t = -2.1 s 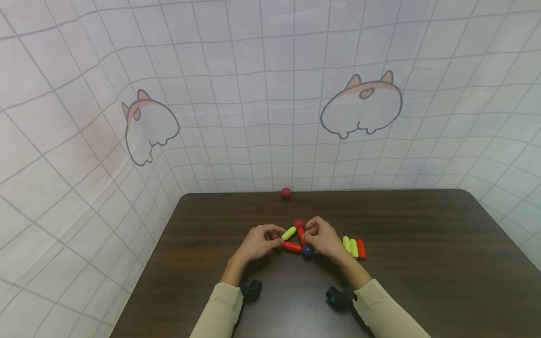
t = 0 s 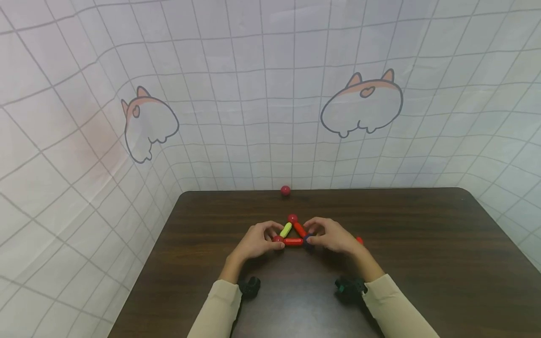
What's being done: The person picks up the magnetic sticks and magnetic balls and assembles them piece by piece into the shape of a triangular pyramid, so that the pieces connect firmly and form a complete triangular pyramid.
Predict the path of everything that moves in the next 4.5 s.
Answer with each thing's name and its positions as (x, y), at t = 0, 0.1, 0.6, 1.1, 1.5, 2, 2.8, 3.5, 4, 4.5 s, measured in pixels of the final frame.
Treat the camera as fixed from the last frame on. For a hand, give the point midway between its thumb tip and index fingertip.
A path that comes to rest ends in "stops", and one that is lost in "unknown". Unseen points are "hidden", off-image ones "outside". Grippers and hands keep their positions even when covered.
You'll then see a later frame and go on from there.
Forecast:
red magnetic stick: (359, 241) (359, 241) (359, 241) (360, 247) (363, 245) (365, 239) (341, 223) (317, 227) (311, 229) (310, 230)
right hand: (305, 230) (309, 225) (350, 220) (352, 236) (356, 235) (358, 235) (336, 221) (314, 225) (308, 227) (307, 228)

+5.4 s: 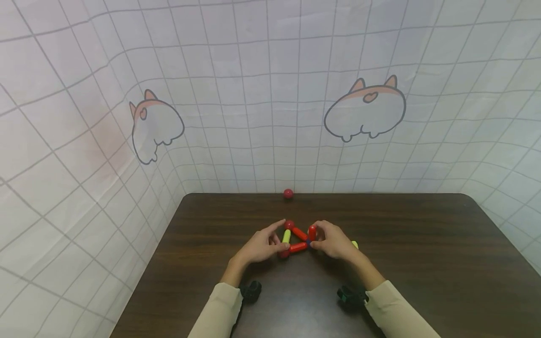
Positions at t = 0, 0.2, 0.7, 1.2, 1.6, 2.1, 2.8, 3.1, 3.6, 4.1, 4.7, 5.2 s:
triangle of magnetic sticks and balls: (295, 239) (295, 241) (298, 245) (300, 249) (300, 249) (301, 246) stops
red magnetic stick: (312, 232) (313, 231) (313, 228) (312, 229) (312, 229) (310, 225) (308, 223) (309, 223) (305, 219) stops
yellow magnetic stick: (355, 244) (355, 244) (355, 244) (355, 244) (355, 244) (355, 249) (358, 242) (357, 237) (350, 233) (336, 236) (318, 240) (313, 241)
right hand: (309, 236) (309, 236) (311, 231) (333, 227) (346, 232) (347, 240) (351, 238) (351, 234) (344, 230) (331, 232) (315, 236) (310, 238)

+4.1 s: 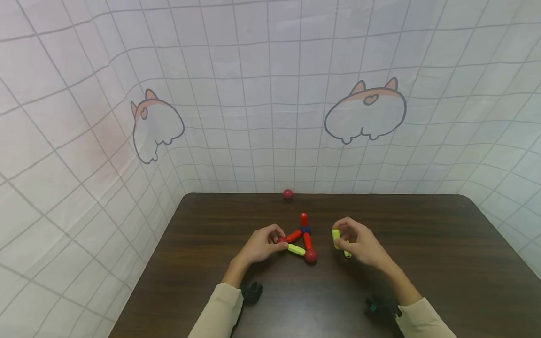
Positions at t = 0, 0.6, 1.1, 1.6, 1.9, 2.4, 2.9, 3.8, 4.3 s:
triangle of magnetic sticks and balls: (299, 243) (300, 244) (300, 244) (300, 243) (299, 243) (300, 244) (299, 248) (302, 256) (302, 252)
red magnetic stick: (304, 220) (304, 219) (304, 220) (303, 220) (302, 220) (298, 221) (293, 225) (287, 237) (284, 236)
yellow magnetic stick: (336, 238) (319, 241) (313, 243) (312, 245) (313, 243) (316, 243) (317, 242) (318, 241) (316, 233)
right hand: (331, 233) (314, 237) (309, 239) (310, 242) (311, 241) (311, 246) (314, 246) (318, 242) (338, 229)

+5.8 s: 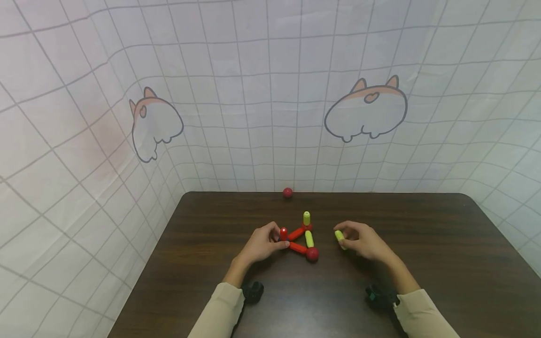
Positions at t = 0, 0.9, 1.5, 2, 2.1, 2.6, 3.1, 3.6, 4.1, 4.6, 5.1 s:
red magnetic stick: (283, 234) (286, 237) (287, 236) (287, 237) (287, 237) (287, 238) (291, 238) stops
yellow magnetic stick: (340, 237) (320, 238) (319, 241) (318, 241) (318, 241) (318, 240) (316, 240) (314, 239) (313, 239) (312, 239) (309, 243)
right hand: (334, 233) (316, 236) (314, 239) (314, 239) (313, 238) (315, 240) (314, 240) (313, 241) (312, 241) (310, 242) (309, 246)

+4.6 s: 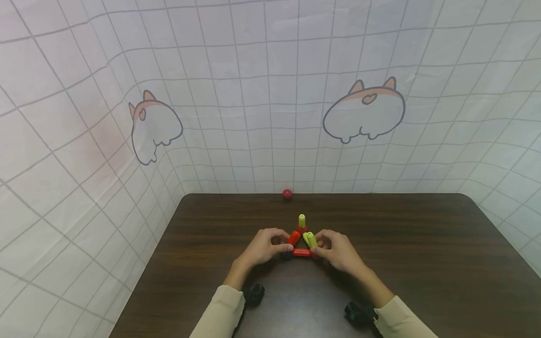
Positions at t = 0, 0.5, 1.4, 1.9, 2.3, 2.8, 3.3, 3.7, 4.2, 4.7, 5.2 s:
triangle of magnetic sticks and balls: (301, 245) (301, 247) (298, 255) (293, 254) (291, 252) (289, 250) (290, 249) (291, 247) (293, 246) (296, 244) (299, 243)
red magnetic stick: (293, 239) (293, 238) (290, 240) (290, 238) (292, 234) (291, 233) (293, 233) (295, 231) (296, 230) (298, 228) (301, 226)
yellow magnetic stick: (302, 221) (306, 223) (314, 238) (309, 242) (306, 244) (301, 247) (300, 245) (301, 245) (302, 242) (304, 241) (309, 239)
yellow magnetic stick: (312, 240) (309, 244) (298, 256) (289, 253) (284, 248) (280, 246) (283, 243) (284, 242) (286, 239) (289, 238) (293, 237)
left hand: (291, 242) (289, 239) (287, 238) (285, 235) (285, 234) (280, 242) (283, 243) (284, 240) (286, 239) (289, 237) (293, 237)
right hand: (310, 243) (308, 247) (311, 239) (307, 243) (304, 247) (298, 249) (298, 249) (298, 248) (301, 245) (304, 245) (309, 244)

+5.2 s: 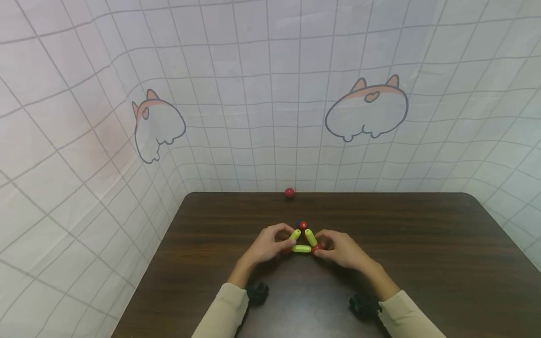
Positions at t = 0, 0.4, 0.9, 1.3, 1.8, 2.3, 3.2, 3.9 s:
red magnetic ball: (289, 192) (289, 192) (289, 192) (289, 192) (290, 193) (286, 202) (291, 213) (302, 220)
left hand: (295, 235) (295, 235) (285, 207) (285, 197) (291, 195) (289, 203) (295, 211) (304, 219)

